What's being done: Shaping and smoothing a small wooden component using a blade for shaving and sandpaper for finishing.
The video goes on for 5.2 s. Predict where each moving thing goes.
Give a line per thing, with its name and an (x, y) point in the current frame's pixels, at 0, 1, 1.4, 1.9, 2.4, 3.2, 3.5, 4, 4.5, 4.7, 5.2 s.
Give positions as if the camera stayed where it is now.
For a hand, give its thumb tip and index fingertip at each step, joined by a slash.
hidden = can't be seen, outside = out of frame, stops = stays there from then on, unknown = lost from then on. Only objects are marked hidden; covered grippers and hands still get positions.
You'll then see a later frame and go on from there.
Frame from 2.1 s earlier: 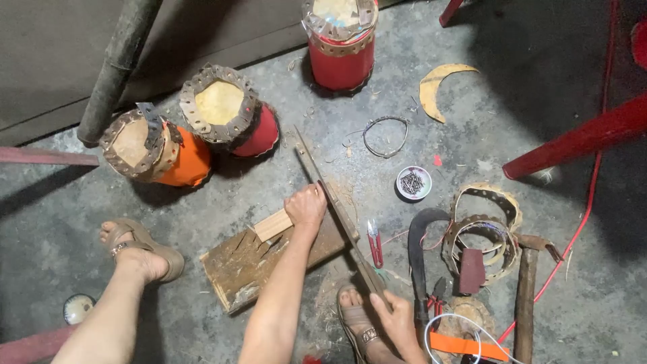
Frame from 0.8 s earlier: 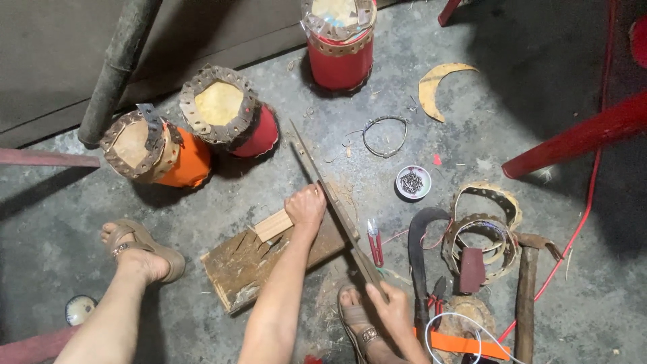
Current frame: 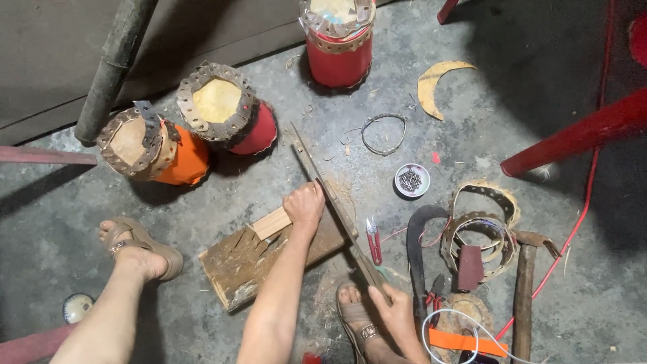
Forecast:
hand saw: (346, 227) (341, 226) (344, 227) (344, 225) (344, 230) (363, 216) (356, 220) (345, 235) (342, 229) (348, 238) (338, 223)
left hand: (313, 182)/(312, 201) (314, 182)/(310, 200) (314, 182)/(311, 201) (317, 182)/(312, 205) (313, 182)/(312, 203) (329, 199)/(318, 183) (317, 184)/(311, 175) (312, 183)/(309, 191) stops
right hand: (372, 292)/(373, 289) (368, 291)/(368, 290) (372, 292)/(371, 291) (371, 286)/(370, 284) (374, 295)/(376, 300) (384, 289)/(384, 301) (381, 291)/(384, 305) (376, 302)/(380, 310) (371, 294)/(370, 293) (376, 304)/(377, 309) (368, 285)/(369, 286)

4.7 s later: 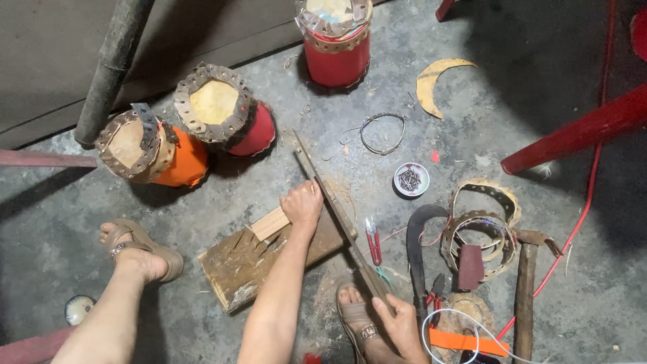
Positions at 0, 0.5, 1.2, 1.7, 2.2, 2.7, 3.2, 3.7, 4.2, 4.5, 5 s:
hand saw: (348, 238) (338, 222) (339, 220) (345, 234) (339, 221) (343, 229) (344, 232) (342, 226) (345, 233) (344, 233) (338, 218)
right hand: (376, 304)/(377, 308) (368, 284)/(369, 285) (368, 285)/(369, 287) (373, 299)/(372, 303) (367, 286)/(366, 284) (370, 296)/(371, 294) (374, 299)/(374, 297) (371, 293)/(373, 297) (375, 300)/(375, 304) (374, 301)/(378, 306) (367, 285)/(367, 285)

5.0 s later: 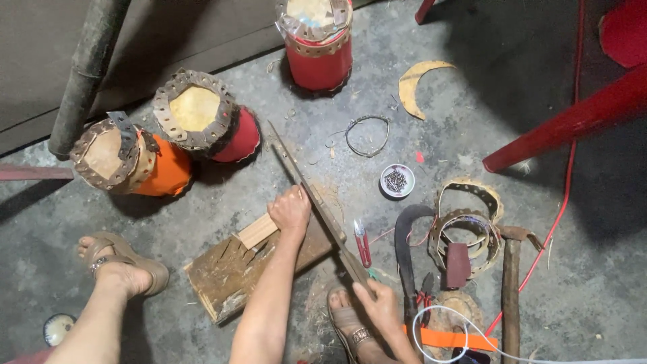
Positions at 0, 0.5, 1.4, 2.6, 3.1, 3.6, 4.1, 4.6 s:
hand saw: (326, 222) (332, 235) (325, 224) (348, 214) (350, 210) (365, 211) (373, 217) (365, 217)
small flat wooden slat: (275, 219) (275, 220) (273, 218) (277, 216) (290, 217) (280, 250) (266, 245) (270, 250)
left hand: (300, 187)/(297, 195) (299, 186)/(296, 196) (300, 186)/(297, 193) (294, 184)/(296, 203) (306, 214)/(302, 197) (286, 226)/(277, 225) (242, 230)/(243, 215) (258, 227)/(258, 215)
right hand: (356, 289)/(356, 289) (362, 302)/(361, 301) (354, 289)/(353, 289) (371, 284)/(367, 297) (377, 282)/(382, 299) (376, 279)/(384, 291) (381, 282)/(387, 294) (364, 286)/(373, 291)

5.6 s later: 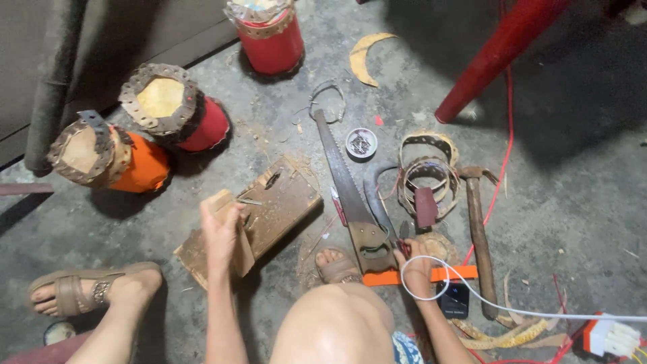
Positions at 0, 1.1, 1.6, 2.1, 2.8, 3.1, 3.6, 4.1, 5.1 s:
small flat wooden slat: (229, 233) (248, 193) stops
dark hooked billhook knife: (377, 206) (319, 178) (285, 165) (283, 173) (278, 169) (282, 159) (283, 176) (284, 168) (283, 176)
left hand: (241, 207)/(229, 197) (268, 176)/(267, 170) (271, 175)/(268, 174) (270, 177)/(267, 176) (267, 173)/(265, 172) (267, 174)/(265, 173) (268, 178)/(267, 177) (266, 172)/(267, 172) (265, 174)/(264, 173)
right hand: (394, 252)/(404, 242) (343, 232)/(341, 213) (315, 216)/(310, 198) (311, 215)/(304, 197) (308, 212)/(301, 193) (311, 211)/(306, 192) (310, 216)/(305, 200) stops

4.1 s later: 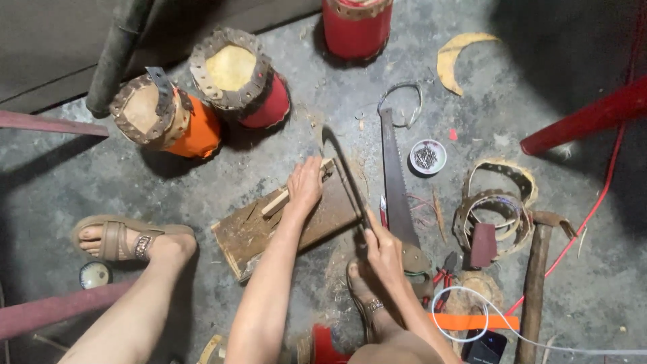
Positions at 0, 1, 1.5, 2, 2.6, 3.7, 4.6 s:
left hand: (320, 171)/(321, 170) (318, 172)/(317, 171) (319, 172)/(319, 171) (318, 173)/(314, 163) (313, 182)/(307, 163) (307, 176)/(303, 178) (310, 170)/(307, 173)
right hand: (368, 232)/(365, 212) (363, 232)/(359, 212) (364, 235)/(362, 213) (363, 234)/(365, 219) (363, 242)/(362, 235) (367, 238)/(364, 224) (367, 233)/(368, 219)

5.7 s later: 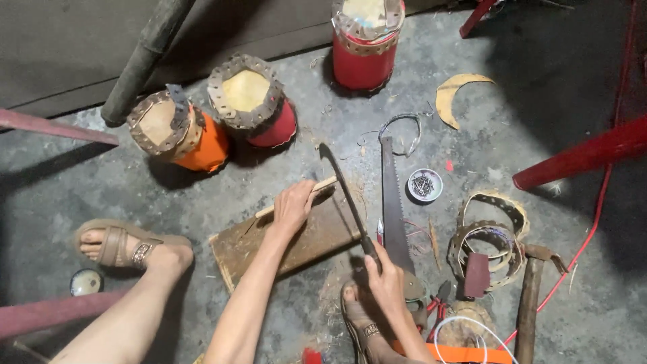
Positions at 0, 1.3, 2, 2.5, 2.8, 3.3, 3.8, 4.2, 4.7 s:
small flat wooden slat: (295, 197) (293, 205) (294, 205) (293, 203) (291, 204) (291, 204) (296, 212) (294, 217) (304, 216)
dark hooked billhook knife: (349, 197) (355, 197) (347, 200) (353, 188) (350, 192) (341, 207) (343, 205) (344, 203) (339, 211)
left hand: (315, 191)/(312, 189) (313, 197)/(304, 196) (313, 198)/(307, 199) (312, 197)/(305, 199) (311, 197)/(304, 199) (310, 197)/(303, 200) (318, 211)/(313, 187) (310, 204)/(309, 195) (307, 219)/(313, 189)
right hand: (368, 259)/(371, 241) (371, 256)/(370, 242) (366, 257)/(363, 243) (364, 253)/(365, 238) (366, 255)/(365, 240) (357, 256)/(358, 247) (360, 255)/(358, 246) (362, 261)/(363, 246) (358, 264)/(360, 242)

